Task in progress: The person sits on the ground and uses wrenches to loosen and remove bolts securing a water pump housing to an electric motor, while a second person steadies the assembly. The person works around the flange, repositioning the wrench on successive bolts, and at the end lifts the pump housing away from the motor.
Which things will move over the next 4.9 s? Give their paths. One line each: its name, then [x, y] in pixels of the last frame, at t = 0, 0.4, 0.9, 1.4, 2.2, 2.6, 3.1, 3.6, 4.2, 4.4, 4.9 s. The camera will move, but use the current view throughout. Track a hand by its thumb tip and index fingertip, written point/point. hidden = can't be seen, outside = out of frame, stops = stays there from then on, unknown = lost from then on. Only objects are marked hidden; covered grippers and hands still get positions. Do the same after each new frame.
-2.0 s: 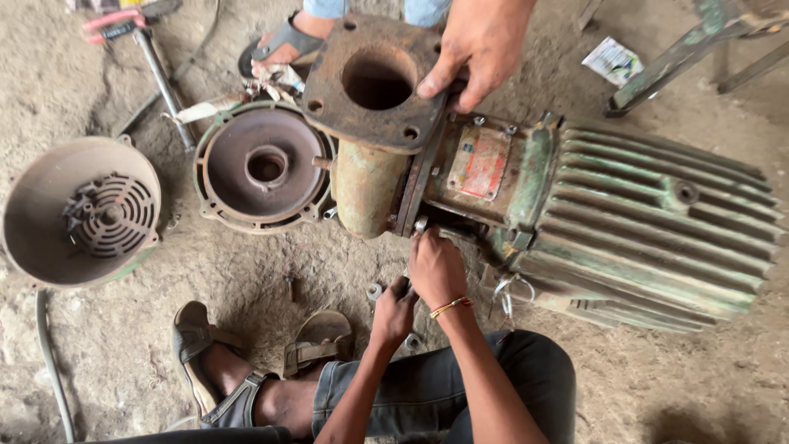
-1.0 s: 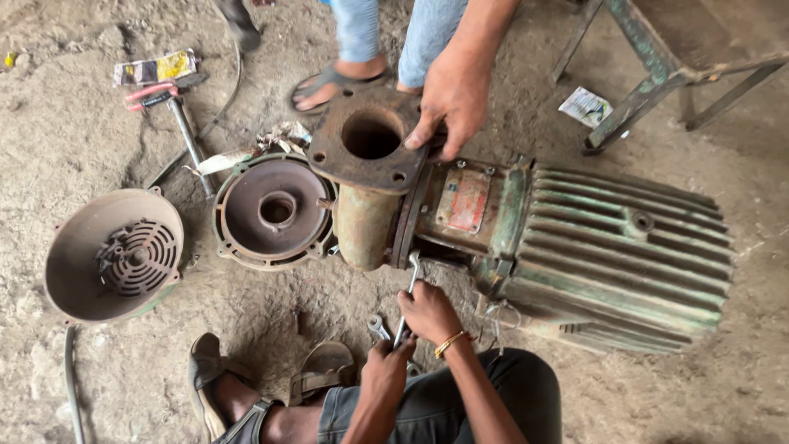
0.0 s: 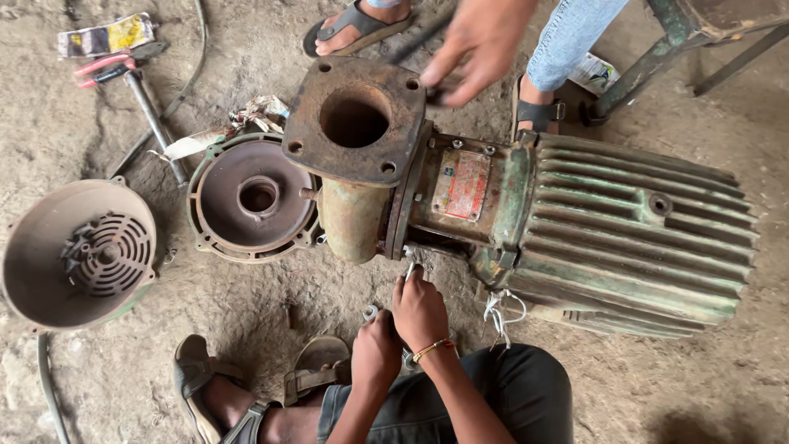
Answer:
long offset ring spanner: [403, 294] [411, 291] [401, 308] [409, 299] [402, 303] [405, 304] [405, 298] [407, 290] [418, 301] [408, 298] [407, 294]
left hand: [395, 324]/[393, 326] [413, 322]/[410, 323] [405, 347]/[393, 359] [406, 328]/[404, 331] [415, 347]/[399, 356] [405, 357]/[395, 365] [413, 325]/[408, 321] [412, 324]/[409, 328] [408, 344]/[397, 352] [413, 328]/[408, 330] [418, 297]/[412, 303]
right hand: [400, 278]/[411, 283] [407, 279]/[419, 282] [398, 280]/[402, 304] [406, 277]/[416, 283] [395, 279]/[401, 293] [399, 282]/[407, 295] [405, 277]/[418, 277] [401, 272]/[405, 286] [415, 275]/[424, 281] [409, 274]/[419, 278] [406, 276]/[418, 276]

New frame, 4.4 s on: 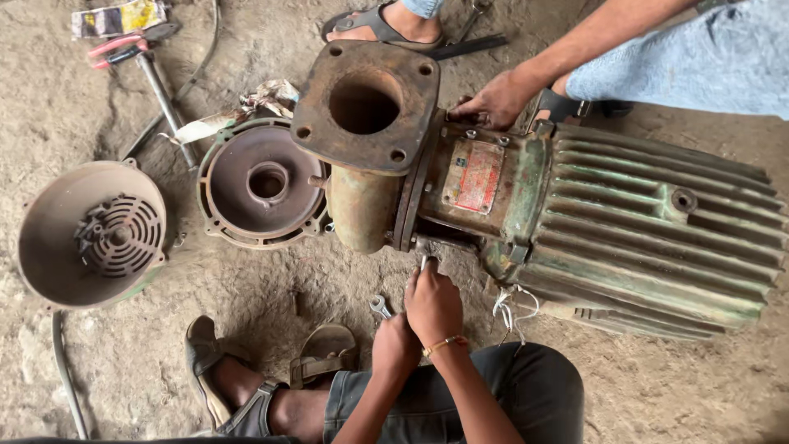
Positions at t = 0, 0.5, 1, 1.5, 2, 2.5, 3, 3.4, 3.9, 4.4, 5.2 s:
long offset ring spanner: [415, 290] [414, 286] [404, 303] [404, 305] [414, 290] [420, 284] [404, 289] [413, 291] [416, 285] [416, 279] [399, 286]
left hand: [419, 320]/[414, 322] [425, 289]/[419, 295] [406, 337]/[400, 342] [403, 347]/[394, 345] [429, 298]/[418, 284] [429, 293]/[424, 299] [406, 326]/[397, 330] [419, 309]/[416, 305] [422, 302]/[420, 306] [423, 306]/[414, 313] [405, 311]/[399, 311]
right hand: [417, 266]/[427, 270] [414, 268]/[426, 268] [400, 280]/[408, 298] [401, 283]/[403, 297] [414, 267]/[425, 264] [418, 264]/[433, 259] [404, 262]/[413, 268] [416, 259]/[426, 263] [417, 261]/[429, 266] [414, 256]/[423, 267] [404, 258]/[414, 257]

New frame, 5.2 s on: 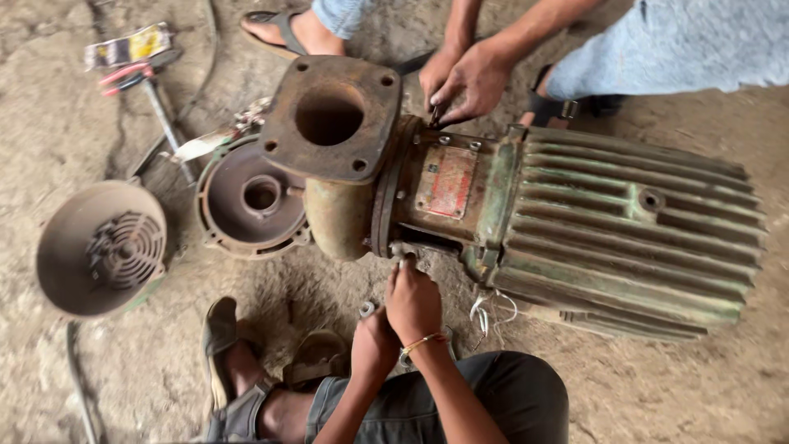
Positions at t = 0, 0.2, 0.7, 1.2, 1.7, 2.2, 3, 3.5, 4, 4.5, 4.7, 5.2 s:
long offset ring spanner: [393, 294] [396, 293] [416, 302] [406, 299] [407, 296] [405, 294] [383, 317] [426, 298] [400, 293] [414, 300] [414, 291] [412, 278]
left hand: [399, 319]/[394, 319] [405, 310]/[398, 309] [417, 324]/[426, 322] [413, 325]/[414, 342] [414, 333]/[409, 351] [404, 334]/[409, 348] [383, 376]/[372, 372] [409, 372]/[397, 357] [394, 323]/[391, 316] [414, 325]/[421, 314] [424, 320]/[429, 322] [419, 302]/[422, 309]
right hand: [395, 266]/[407, 265] [399, 264]/[410, 264] [412, 275]/[423, 282] [403, 269]/[411, 280] [402, 268]/[412, 274] [388, 278]/[390, 295] [388, 275]/[379, 291] [433, 257]/[420, 284] [402, 269]/[404, 275] [412, 272]/[422, 280] [412, 267]/[422, 274] [403, 246]/[414, 254]

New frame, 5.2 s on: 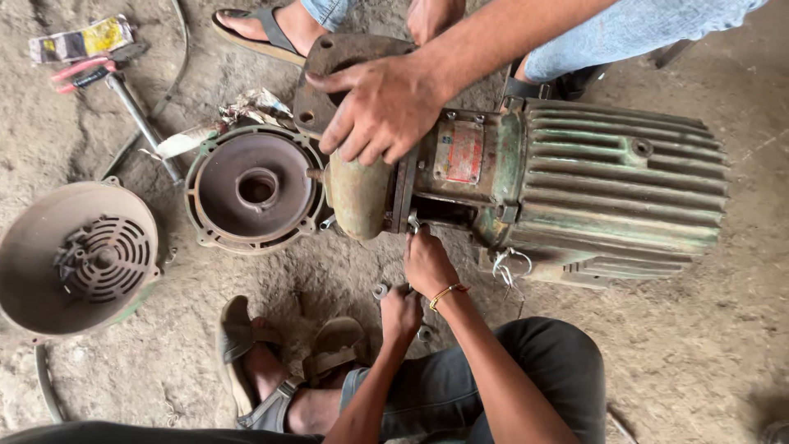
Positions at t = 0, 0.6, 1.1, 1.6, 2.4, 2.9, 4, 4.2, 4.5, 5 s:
long offset ring spanner: [411, 259] [415, 268] [416, 272] [410, 285] [405, 278] [407, 279] [414, 284] [417, 278] [418, 279] [415, 290]
left hand: [420, 282]/[421, 290] [412, 267]/[424, 268] [406, 310]/[411, 315] [400, 321]/[402, 338] [416, 289]/[411, 284] [415, 298]/[407, 290] [414, 307]/[403, 294] [420, 296]/[414, 294] [423, 296]/[417, 296] [416, 321]/[414, 332]
right hand: [401, 228]/[411, 236] [408, 249]/[397, 276] [413, 253]/[402, 291] [402, 251]/[393, 272] [402, 248]/[404, 253] [404, 256]/[412, 257] [409, 261]/[415, 266] [413, 256]/[419, 255] [411, 255]/[419, 254] [408, 261]/[419, 263]

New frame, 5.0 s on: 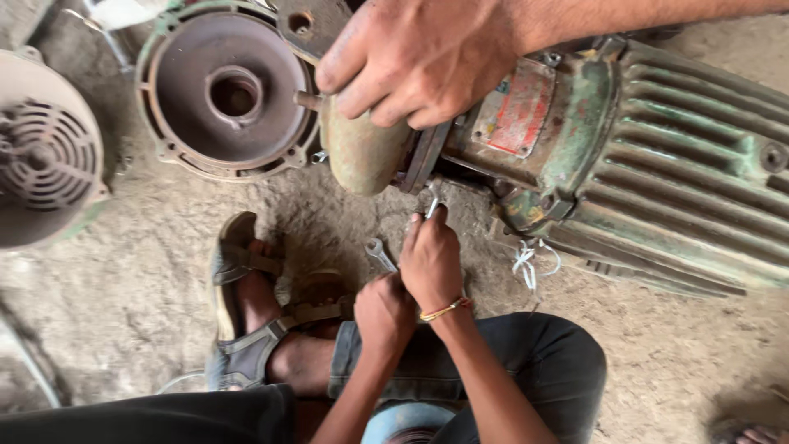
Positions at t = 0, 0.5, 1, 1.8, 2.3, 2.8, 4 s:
long offset ring spanner: [415, 244] [411, 243] [415, 244] [417, 241] [430, 253] [408, 224] [400, 225]
left hand: [410, 276]/[405, 286] [410, 293]/[406, 298] [397, 272]/[398, 304] [412, 257]/[426, 286] [419, 302]/[410, 309] [427, 241]/[415, 234] [397, 261]/[402, 257]
right hand: [414, 213]/[426, 216] [409, 216]/[417, 225] [427, 225]/[405, 237] [423, 209]/[411, 241] [445, 201]/[432, 218] [414, 197]/[425, 189] [405, 191]/[417, 193]

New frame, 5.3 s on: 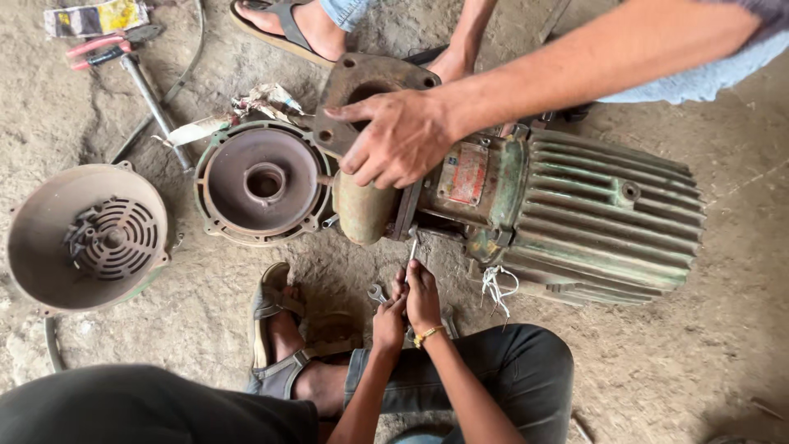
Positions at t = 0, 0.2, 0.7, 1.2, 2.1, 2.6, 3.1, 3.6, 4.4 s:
long offset ring spanner: [409, 269] [410, 265] [412, 262] [410, 260] [404, 285] [396, 273] [399, 268] stops
left hand: [409, 279]/[415, 292] [411, 278]/[415, 292] [414, 291]/[418, 284] [418, 288]/[418, 288] [404, 303]/[408, 308] [402, 305]/[395, 311] [401, 293]/[397, 304] [406, 285]/[408, 291] [415, 307]/[399, 291]
right hand: [409, 244]/[397, 261] [411, 241]/[404, 258] [413, 233]/[402, 256] [414, 232]/[403, 262] [404, 296]/[396, 319] [394, 288]/[389, 306] [401, 286]/[401, 300] [402, 285]/[410, 290] [409, 222]/[399, 250]

